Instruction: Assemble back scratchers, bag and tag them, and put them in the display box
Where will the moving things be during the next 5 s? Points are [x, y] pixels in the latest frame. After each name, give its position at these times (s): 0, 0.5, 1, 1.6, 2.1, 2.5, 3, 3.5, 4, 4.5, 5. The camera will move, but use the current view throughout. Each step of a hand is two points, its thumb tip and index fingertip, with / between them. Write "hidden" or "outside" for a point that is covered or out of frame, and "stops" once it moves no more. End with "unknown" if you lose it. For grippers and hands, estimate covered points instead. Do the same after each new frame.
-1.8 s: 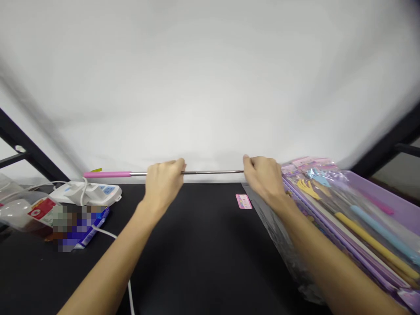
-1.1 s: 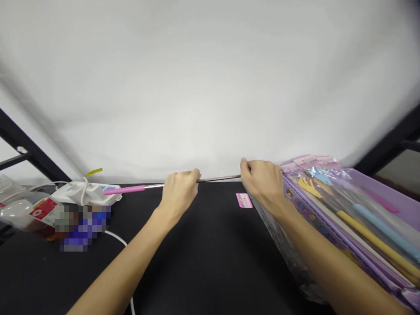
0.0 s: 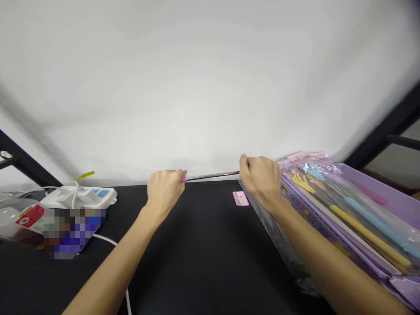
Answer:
pink telescopic back scratcher: [209, 177] [211, 174] [190, 167] [185, 167] [186, 165] [194, 172] [210, 172] [213, 176] [194, 175] [184, 169] [196, 174]
left hand: [186, 174]/[181, 183] [190, 173]/[185, 178] [185, 165]/[182, 172] [180, 165]/[178, 167] [167, 159]/[166, 164] [180, 168]/[179, 173] [179, 173]/[178, 179] [195, 176]/[192, 183] [180, 171]/[177, 174] [176, 166]/[173, 171] [174, 169]/[174, 173]
right hand: [241, 157]/[242, 170] [237, 156]/[240, 168] [238, 157]/[245, 173] [253, 154]/[259, 171] [263, 148]/[268, 163] [240, 156]/[246, 171] [243, 155]/[247, 169] [227, 161]/[232, 176] [237, 159]/[249, 175] [254, 148]/[259, 164] [245, 154]/[251, 168]

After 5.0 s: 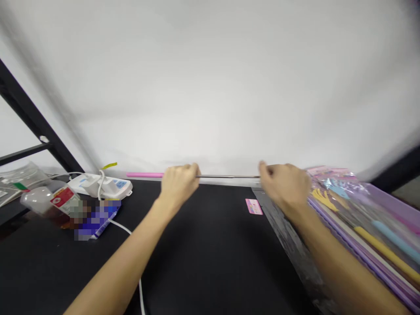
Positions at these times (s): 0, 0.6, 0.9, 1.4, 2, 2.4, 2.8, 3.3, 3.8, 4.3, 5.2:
pink telescopic back scratcher: [213, 177] [224, 178] [224, 184] [210, 196] [224, 201] [223, 203] [218, 206] [211, 198] [213, 195] [213, 191] [216, 189]
clear plastic sleeve bag: [289, 242] [289, 242] [289, 242] [291, 244] [299, 242] [281, 207] [266, 172] [259, 160] [257, 153] [259, 149] [278, 187]
left hand: [191, 170]/[191, 174] [202, 178]/[200, 181] [218, 184]/[214, 187] [210, 200]/[202, 204] [221, 203]/[216, 206] [220, 208]/[218, 211] [215, 211]/[215, 213] [209, 202]/[207, 206] [210, 199]/[210, 202] [209, 195]/[208, 196] [217, 196]/[214, 197]
right hand: [265, 162]/[268, 177] [253, 165]/[254, 177] [237, 173]/[242, 188] [273, 219]/[272, 203] [271, 219]/[267, 200] [260, 183]/[265, 187] [253, 178]/[250, 170] [251, 165]/[253, 168] [247, 174]/[249, 169] [245, 173]/[247, 169] [244, 172]/[252, 170]

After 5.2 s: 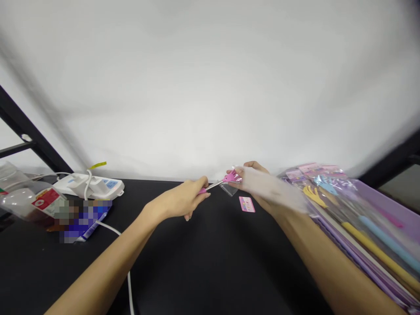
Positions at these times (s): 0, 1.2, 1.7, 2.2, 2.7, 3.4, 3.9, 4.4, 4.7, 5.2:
pink telescopic back scratcher: [208, 188] [210, 186] [215, 183] [235, 170] [241, 171] [232, 180] [227, 200] [223, 193] [221, 213] [225, 245]
clear plastic sleeve bag: [266, 186] [261, 155] [259, 156] [257, 159] [244, 170] [231, 186] [225, 200] [223, 187] [220, 213] [224, 245]
left hand: [209, 195]/[206, 196] [214, 189]/[215, 181] [217, 197]/[217, 192] [218, 192]/[216, 186] [221, 192]/[208, 202] [223, 202]/[212, 183] [220, 194]/[211, 190] [218, 174]/[217, 160] [214, 170]/[209, 162] [217, 199]/[216, 169]
right hand: [235, 170]/[244, 168] [230, 173]/[226, 176] [230, 169]/[226, 176] [230, 171]/[226, 177] [232, 169]/[228, 175] [223, 185]/[219, 187] [223, 183]/[226, 187] [219, 192]/[218, 188] [213, 202]/[215, 202] [233, 196]/[234, 203]

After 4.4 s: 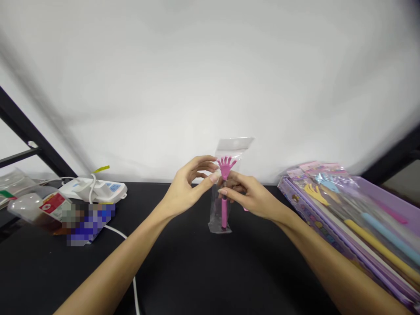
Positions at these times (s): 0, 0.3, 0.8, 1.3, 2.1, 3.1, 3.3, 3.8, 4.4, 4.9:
pink telescopic back scratcher: [224, 192] [222, 213] [226, 243] [230, 253] [226, 256] [214, 256] [214, 256] [213, 255] [214, 254] [214, 247]
clear plastic sleeve bag: [224, 187] [221, 213] [225, 243] [228, 249] [224, 250] [212, 252] [213, 252] [212, 252] [212, 251] [212, 248]
small pink paper tag: [246, 209] [248, 207] [249, 205] [252, 200] [225, 183] [229, 182] [229, 184] [230, 184] [226, 193] [221, 189]
left hand: [218, 174]/[217, 161] [215, 171]/[209, 162] [219, 199]/[216, 169] [220, 213]/[220, 180] [222, 212]/[221, 174] [223, 213]/[224, 185] [222, 212]/[224, 184] [219, 212]/[226, 191] [222, 211]/[225, 190] [221, 202]/[222, 188]
right hand: [220, 192]/[219, 188] [215, 201]/[217, 202] [235, 196]/[236, 203] [251, 208]/[249, 199] [229, 182]/[220, 177] [234, 183]/[222, 175] [233, 185]/[221, 177] [234, 184]/[222, 176] [230, 188]/[229, 188] [226, 194]/[219, 193]

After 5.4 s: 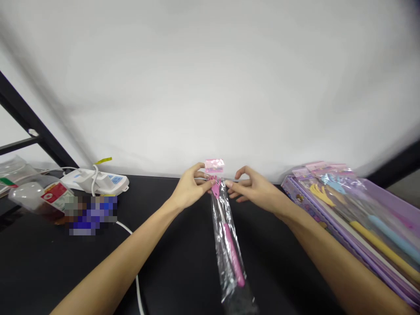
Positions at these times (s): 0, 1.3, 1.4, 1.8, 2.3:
pink telescopic back scratcher: [226, 227] hidden hidden [348, 214] [348, 214]
clear plastic sleeve bag: [227, 236] hidden hidden [344, 208] [344, 208]
small pink paper tag: [214, 165] [305, 162] stops
left hand: [218, 182]/[213, 171] [299, 210]/[296, 206] [279, 206]/[278, 204] [214, 201]/[218, 197] [209, 202]/[209, 200]
right hand: [227, 184]/[233, 181] [339, 200]/[347, 207] [309, 196]/[318, 202] [234, 193]/[240, 191] [248, 198]/[251, 195]

